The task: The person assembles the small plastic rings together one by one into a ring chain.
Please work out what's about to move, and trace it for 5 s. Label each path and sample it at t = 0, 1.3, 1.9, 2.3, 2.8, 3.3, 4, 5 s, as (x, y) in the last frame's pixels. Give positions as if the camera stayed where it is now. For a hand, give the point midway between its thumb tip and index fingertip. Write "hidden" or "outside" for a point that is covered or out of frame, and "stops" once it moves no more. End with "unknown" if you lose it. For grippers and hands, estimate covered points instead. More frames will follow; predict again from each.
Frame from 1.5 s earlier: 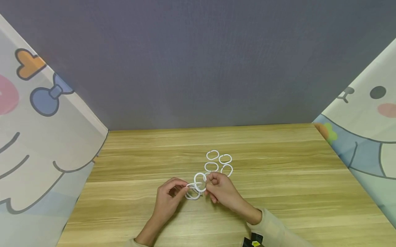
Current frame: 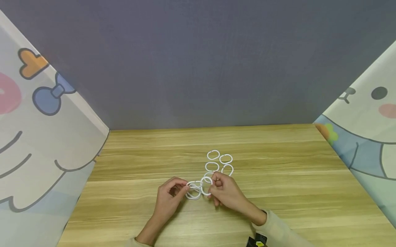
white plastic ring chain: (194, 191) (197, 192) (198, 192) (199, 193) stops
white plastic ring: (207, 186) (205, 196) (204, 198) (204, 201) (202, 195) hidden hidden hidden
left hand: (188, 190) (191, 192) (195, 202) (197, 205) (194, 201) stops
right hand: (211, 193) (206, 199) (203, 201) (203, 201) (203, 198) (212, 187) (216, 179) (217, 179)

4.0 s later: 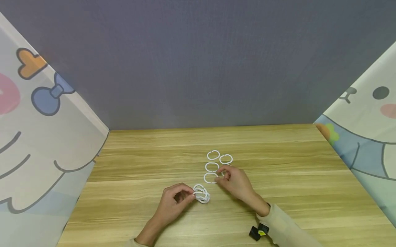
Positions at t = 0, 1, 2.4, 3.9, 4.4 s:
white plastic ring: (211, 178) (213, 182) (206, 179) (212, 192) (211, 197)
right hand: (216, 180) (217, 179) (211, 182) (215, 191) (214, 198)

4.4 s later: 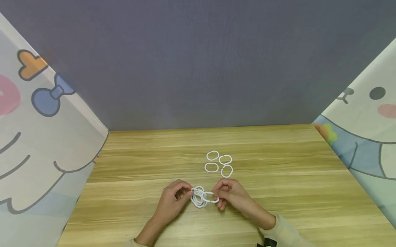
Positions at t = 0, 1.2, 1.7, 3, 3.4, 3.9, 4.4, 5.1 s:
white plastic ring: (226, 171) (226, 171) (226, 171) (227, 171) (227, 172) (228, 176) (229, 181) (225, 179)
left hand: (192, 196) (206, 206) (208, 203) (209, 199) stops
right hand: (214, 198) (217, 203) (219, 196) (230, 174) (229, 175) (231, 175) (231, 178) (225, 177)

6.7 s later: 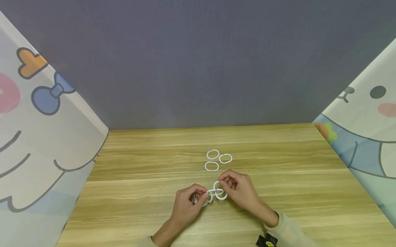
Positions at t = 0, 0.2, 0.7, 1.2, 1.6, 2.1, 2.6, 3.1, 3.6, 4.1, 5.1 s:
white plastic ring: (220, 190) (221, 186) (218, 182) (214, 187) stops
white plastic ring: (212, 166) (212, 166) (212, 166) (212, 166) (212, 166) (212, 166) (212, 166) (212, 166) (212, 166) (212, 166) (216, 176)
right hand: (219, 185) (220, 180) (222, 182) (219, 187) (217, 189) (219, 185) (222, 180) (222, 176) (222, 177) (221, 174) (220, 173)

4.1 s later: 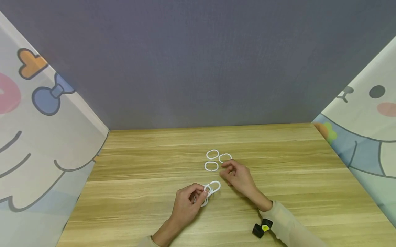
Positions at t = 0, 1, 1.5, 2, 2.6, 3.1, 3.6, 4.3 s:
white plastic ring: (211, 166) (216, 176) (217, 174) (220, 169) (212, 175) (216, 176) (221, 183) (214, 188)
left hand: (208, 197) (208, 197) (208, 197) (208, 197) (208, 198) (207, 197) (202, 192) (205, 194)
right hand: (221, 174) (220, 172) (221, 172) (226, 171) (219, 183) (223, 182) (226, 182) (218, 188)

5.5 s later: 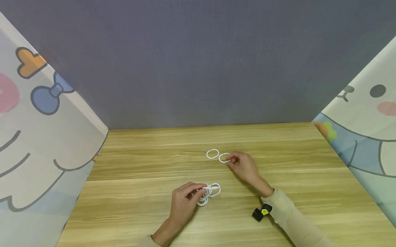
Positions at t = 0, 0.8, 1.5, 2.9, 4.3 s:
white plastic ring: (225, 158) (226, 164) (223, 169) (219, 182) (216, 193)
right hand: (228, 164) (230, 166) (228, 169) (221, 180) (216, 193)

